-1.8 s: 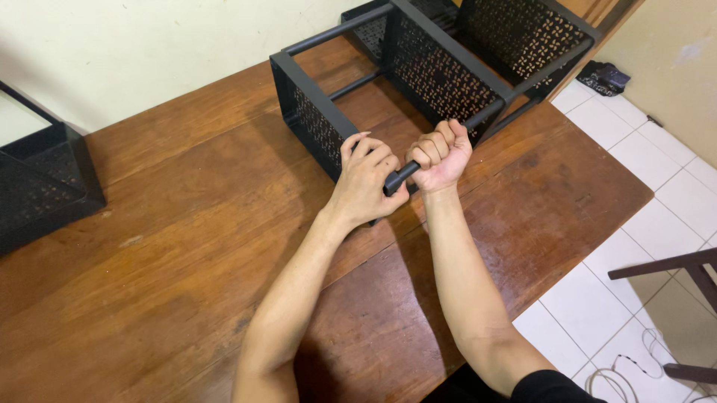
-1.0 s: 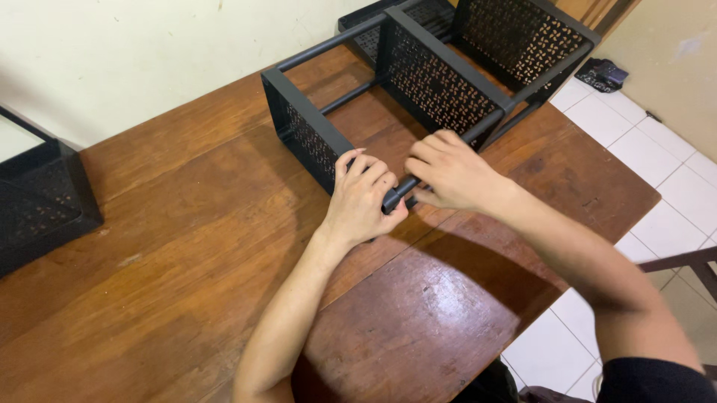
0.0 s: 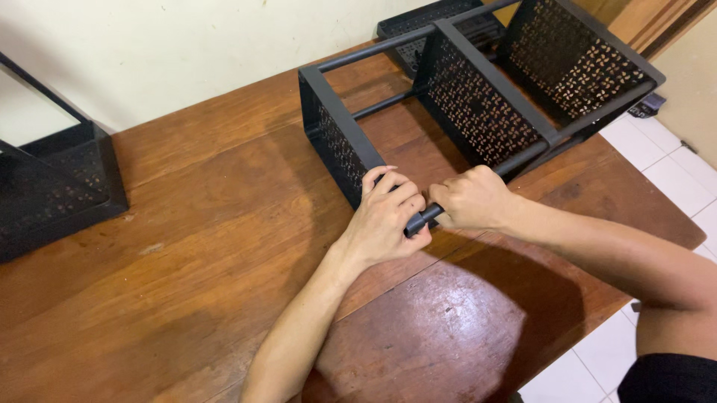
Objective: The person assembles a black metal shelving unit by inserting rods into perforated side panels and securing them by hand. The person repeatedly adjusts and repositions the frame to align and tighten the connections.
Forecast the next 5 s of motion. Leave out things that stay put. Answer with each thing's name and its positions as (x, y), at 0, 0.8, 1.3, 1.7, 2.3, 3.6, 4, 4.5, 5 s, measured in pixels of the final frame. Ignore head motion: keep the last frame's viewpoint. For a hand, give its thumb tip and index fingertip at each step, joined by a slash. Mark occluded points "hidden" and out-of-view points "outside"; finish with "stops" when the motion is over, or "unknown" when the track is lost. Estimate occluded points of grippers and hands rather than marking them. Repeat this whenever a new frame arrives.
black shelving frame with rods and perforated shelves: (484, 98) (488, 112) (477, 130) (434, 173) (422, 192) (445, 194) (441, 136) (450, 121) (456, 110)
black perforated shelf tray: (342, 143) (344, 153) (326, 167) (277, 139) (269, 143) (279, 162) (299, 184) (305, 168) (283, 175)
left hand: (422, 226)/(416, 213) (415, 235)/(411, 221) (391, 253)/(385, 241) (278, 183)/(272, 175) (257, 176)/(243, 167) (283, 218)/(268, 196) (385, 253)/(373, 237) (361, 252)/(352, 243) (329, 240)/(321, 242)
right hand: (432, 209)/(449, 204) (433, 221)/(450, 217) (410, 240)/(426, 233) (294, 211)/(294, 198) (272, 210)/(284, 207) (312, 231)/(314, 217) (392, 240)/(403, 226) (381, 243)/(393, 227) (389, 219)/(397, 203)

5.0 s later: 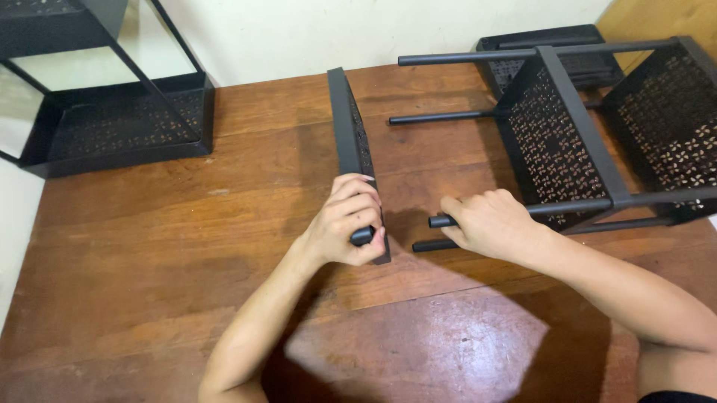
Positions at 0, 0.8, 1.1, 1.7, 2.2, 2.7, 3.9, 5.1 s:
black shelving frame with rods and perforated shelves: (551, 138) (572, 214) (572, 214) (572, 214) (572, 214) (572, 214) (415, 212) (332, 210)
black perforated shelf tray: (357, 157) (251, 336) (325, 285) (328, 300) (386, 393) outside (684, 105) (430, 95)
left hand: (381, 230)/(373, 229) (366, 212)/(352, 217) (350, 208)/(312, 167) (241, 277)/(214, 225) (254, 278)/(240, 247) (276, 276)/(260, 258) (224, 249)/(225, 235) (249, 304)/(227, 264)
right hand: (443, 228)/(456, 215) (398, 299)/(409, 258) (408, 253)/(407, 234) (491, 207)/(465, 208) (520, 219)/(512, 202) (528, 201)/(531, 184) outside (461, 114)/(478, 93)

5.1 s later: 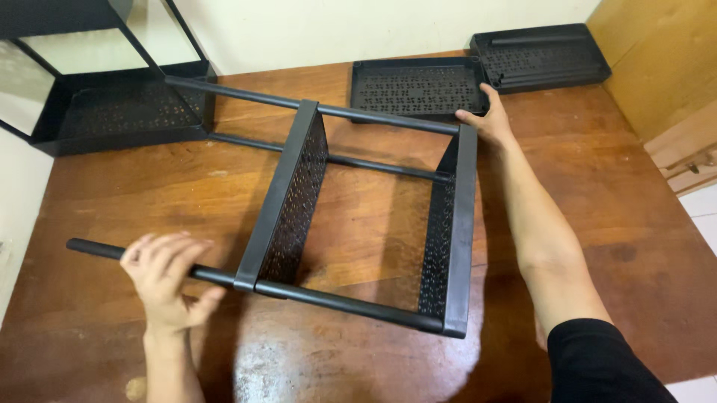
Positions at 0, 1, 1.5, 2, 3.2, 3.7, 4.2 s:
black shelving frame with rods and perforated shelves: (291, 199) (293, 175) (368, 189) (427, 182) (424, 148) (421, 146) (415, 157)
left hand: (216, 287)/(200, 247) (275, 280)/(250, 260) (368, 254)/(358, 227) (432, 235)/(432, 211) (435, 239)/(415, 234) (437, 233)/(418, 227) (434, 240)/(411, 239)
right hand: (461, 111)/(481, 90) (472, 96)/(492, 89) (578, 106)/(579, 99) (482, 244)/(492, 212) (424, 244)/(433, 203) (425, 241)/(432, 202) (421, 244)/(429, 208)

